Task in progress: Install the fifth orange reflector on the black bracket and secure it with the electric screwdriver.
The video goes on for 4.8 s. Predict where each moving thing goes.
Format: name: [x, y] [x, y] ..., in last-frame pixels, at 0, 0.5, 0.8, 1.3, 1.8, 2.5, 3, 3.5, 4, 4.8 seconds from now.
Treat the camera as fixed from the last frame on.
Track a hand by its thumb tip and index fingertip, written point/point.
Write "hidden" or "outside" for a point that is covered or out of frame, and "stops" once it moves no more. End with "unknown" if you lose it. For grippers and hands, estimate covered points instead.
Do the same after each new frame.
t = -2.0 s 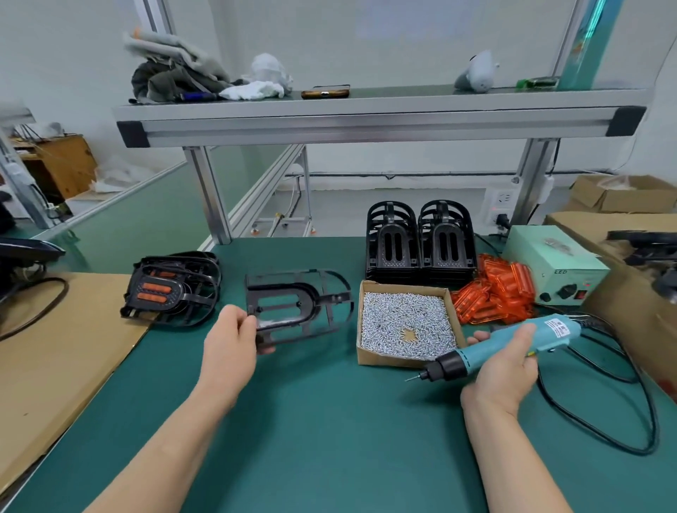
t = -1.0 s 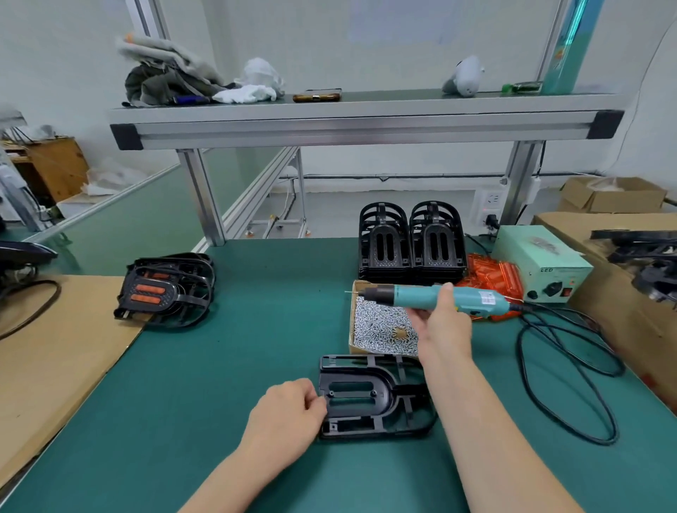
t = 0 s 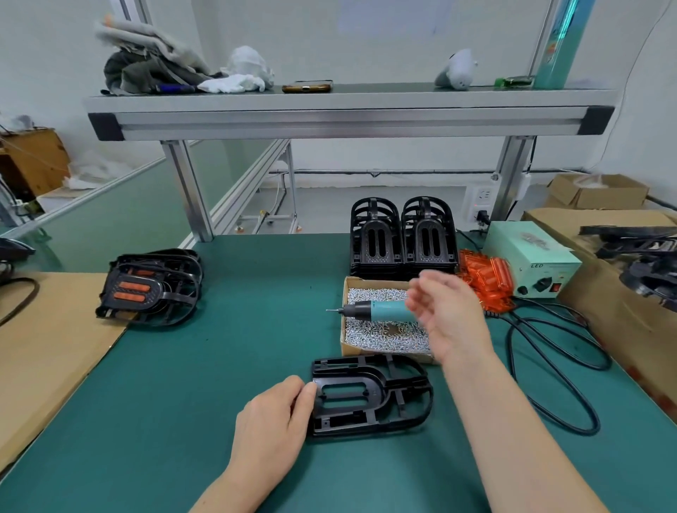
orange reflector: hidden hidden hidden [439, 269] [367, 333] [330, 388] [329, 391] [330, 391] [331, 393] [354, 372]
left hand: [311, 382]/[291, 408] [318, 386]/[296, 412] [329, 398]/[309, 405] [329, 398]/[316, 404] [326, 399]/[316, 378] [326, 399]/[318, 366] [328, 400]/[324, 359] [327, 397]/[322, 351] [329, 399]/[324, 356] [312, 398]/[316, 350]
right hand: [415, 286]/[417, 278] [447, 276]/[457, 275] [449, 290]/[458, 284] [443, 252]/[445, 255] [372, 315]/[376, 319] [340, 350]/[344, 364] [366, 384]/[354, 371] [365, 388]/[360, 381] [366, 383]/[362, 380] [384, 369]/[382, 369]

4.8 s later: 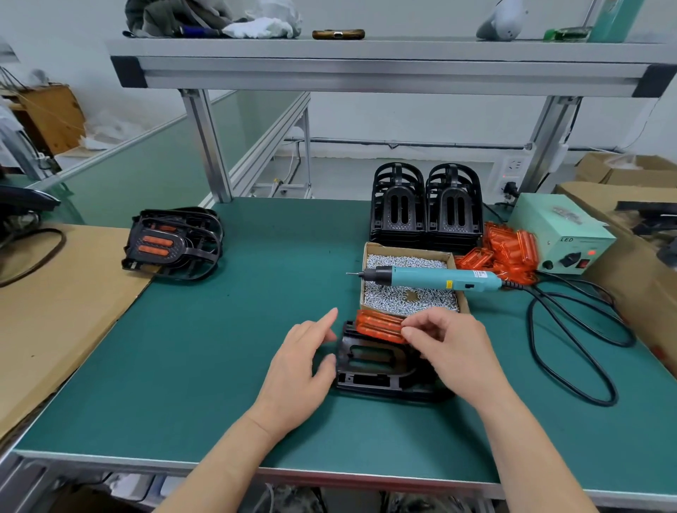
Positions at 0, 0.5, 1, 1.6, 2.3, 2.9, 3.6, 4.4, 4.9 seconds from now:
teal electric screwdriver: [431, 278] [431, 278] [431, 278] [431, 278] [431, 278] [431, 278] [431, 278] [432, 278] [454, 272]
orange reflector: [381, 327] [370, 352] [374, 361] stops
small silver screw: hidden hidden hidden hidden hidden [327, 328] [321, 331] [331, 338] [339, 340]
left hand: [331, 354]/[337, 309] [325, 346]/[346, 330] [338, 356]/[355, 352] [350, 362]/[357, 356] [336, 348]/[339, 340] [319, 331]/[322, 317] [318, 333]/[317, 338] [326, 342]/[331, 345] [333, 343]/[336, 345]
right hand: [403, 332]/[402, 331] [389, 342]/[391, 346] [390, 353]/[394, 357] [407, 298]/[408, 294] [402, 289]/[398, 299] [330, 327]/[328, 337] [363, 301]/[360, 298] [428, 257]/[425, 270] [430, 246]/[438, 256]

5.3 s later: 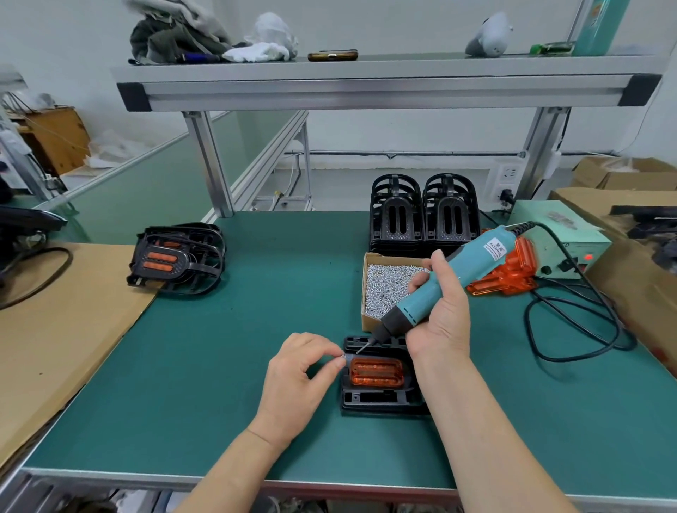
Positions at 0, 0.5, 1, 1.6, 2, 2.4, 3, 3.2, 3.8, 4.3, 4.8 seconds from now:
teal electric screwdriver: [449, 281] [444, 291] [443, 295] [443, 297] [435, 301] [470, 294] [489, 279] [483, 279] [459, 274] [474, 281] [492, 233]
small silver screw: [346, 354] [347, 355] [348, 356] [348, 356] [344, 359] [368, 360] [403, 368] [404, 369] hidden hidden hidden
left hand: [343, 356]/[341, 359] [342, 353]/[341, 360] [341, 356]/[342, 362] [342, 355]/[342, 362] [340, 357]/[337, 363] [358, 373]/[351, 350] [367, 387]/[364, 359] [368, 388]/[367, 361] [373, 388]/[381, 375] stops
right hand: [428, 252]/[429, 259] [428, 257]/[427, 266] [423, 264]/[430, 274] [424, 268]/[432, 276] [419, 271]/[425, 281] [451, 265]/[456, 278] [451, 262]/[456, 273] [445, 265]/[450, 275] [418, 265]/[426, 279] [437, 267]/[433, 278] [467, 213]/[459, 230]

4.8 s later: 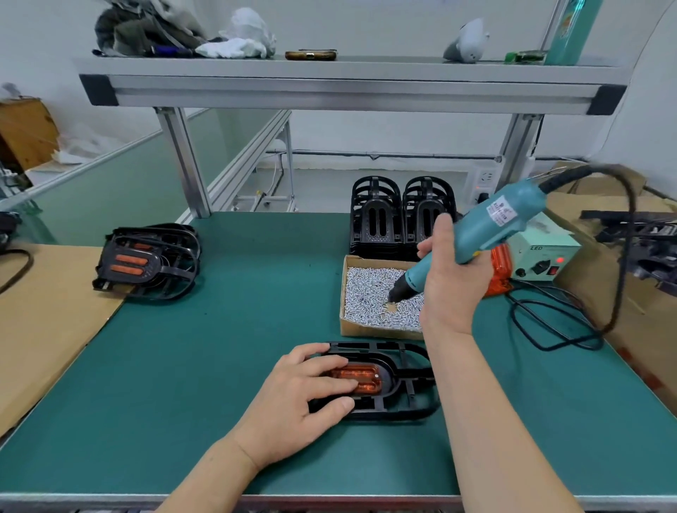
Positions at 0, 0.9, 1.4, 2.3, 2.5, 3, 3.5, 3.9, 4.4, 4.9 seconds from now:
teal electric screwdriver: [468, 238] [460, 274] [438, 284] [440, 285] [443, 286] stops
small silver screw: hidden [347, 333] [334, 348] [327, 352] [330, 350] [332, 353] [331, 356] [331, 356] stops
left hand: [350, 395]/[359, 381] [328, 362]/[327, 339] [325, 359]/[336, 350] [321, 357]/[328, 346] [321, 357]/[333, 346] [325, 358]/[336, 348] [328, 365]/[330, 353] [328, 361]/[333, 353] [332, 370]/[335, 352] [333, 370]/[336, 348]
right hand: [443, 217]/[436, 234] [453, 241]/[444, 256] [429, 249]/[415, 271] [431, 247]/[423, 265] [432, 248]/[425, 267] [434, 252]/[426, 270] stops

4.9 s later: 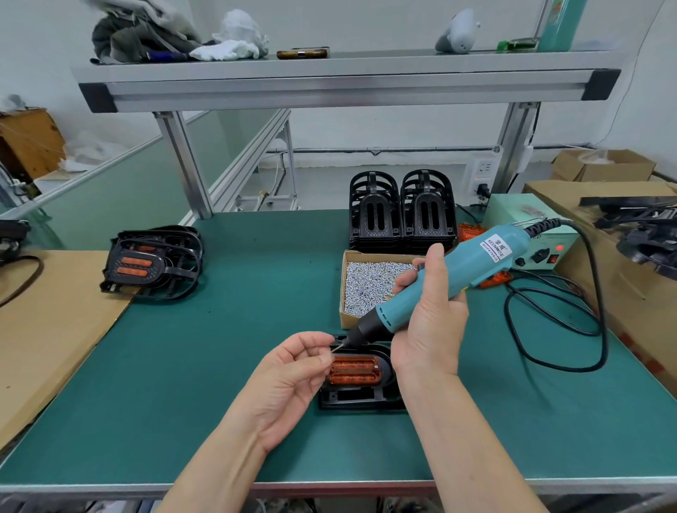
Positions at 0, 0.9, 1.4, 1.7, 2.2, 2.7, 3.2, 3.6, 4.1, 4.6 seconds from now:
teal electric screwdriver: [440, 279] [443, 281] [469, 285] [472, 289] [457, 287] [416, 272] [399, 273] [381, 265] [361, 264] [381, 263]
small silver screw: [332, 352] [344, 355] [359, 341] [359, 347] [352, 354] [334, 362] hidden hidden hidden hidden
left hand: [332, 361]/[335, 340] [347, 366]/[344, 344] [347, 342]/[352, 334] [338, 274]/[350, 282] [338, 277]/[347, 265] [346, 409]/[322, 319] stops
right hand: [430, 243]/[421, 261] [432, 248]/[425, 264] [464, 247]/[459, 261] [466, 252]/[460, 266] [449, 254]/[442, 269] [392, 249]/[396, 269] [370, 255]/[376, 271] [347, 255]/[350, 275] [326, 265]/[333, 287] [343, 254]/[346, 281]

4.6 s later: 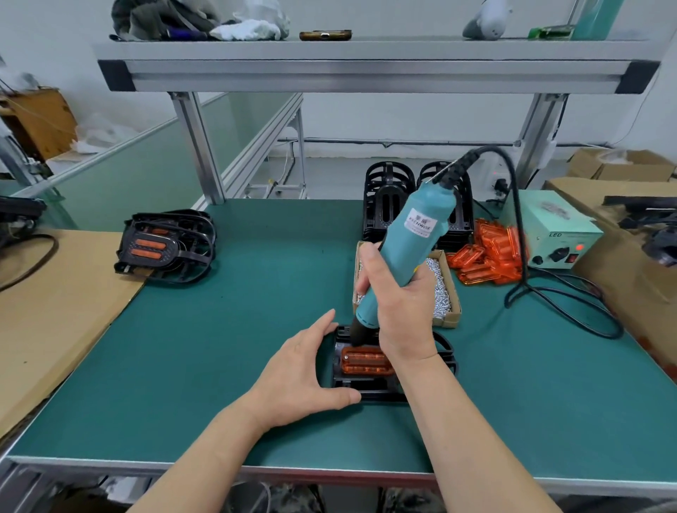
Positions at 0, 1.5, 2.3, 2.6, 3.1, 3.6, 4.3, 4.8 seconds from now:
black plastic bracket: [394, 365] [398, 363] [391, 318] [390, 312] [370, 317] [276, 281] [190, 253] [174, 257]
teal electric screwdriver: [402, 254] [492, 303] [489, 302] [492, 302] [494, 301] [437, 285] [401, 297] [399, 287]
orange reflector: [367, 361] [379, 359] [365, 316] [365, 306] [349, 308] [252, 279] [173, 252] [156, 257]
left hand: [358, 396]/[333, 305] [384, 398]/[386, 373] [350, 297]/[336, 250] [341, 324]/[358, 288] [314, 321]/[321, 319] [228, 302]/[226, 297] [144, 274]/[144, 267] [121, 279]/[126, 275]
right hand: [365, 243]/[365, 271] [500, 290]/[484, 294] [499, 288]/[485, 293] [500, 287]/[484, 295] [500, 285]/[488, 293] [442, 270]/[433, 274] [402, 286]/[393, 285] [403, 275]/[399, 278]

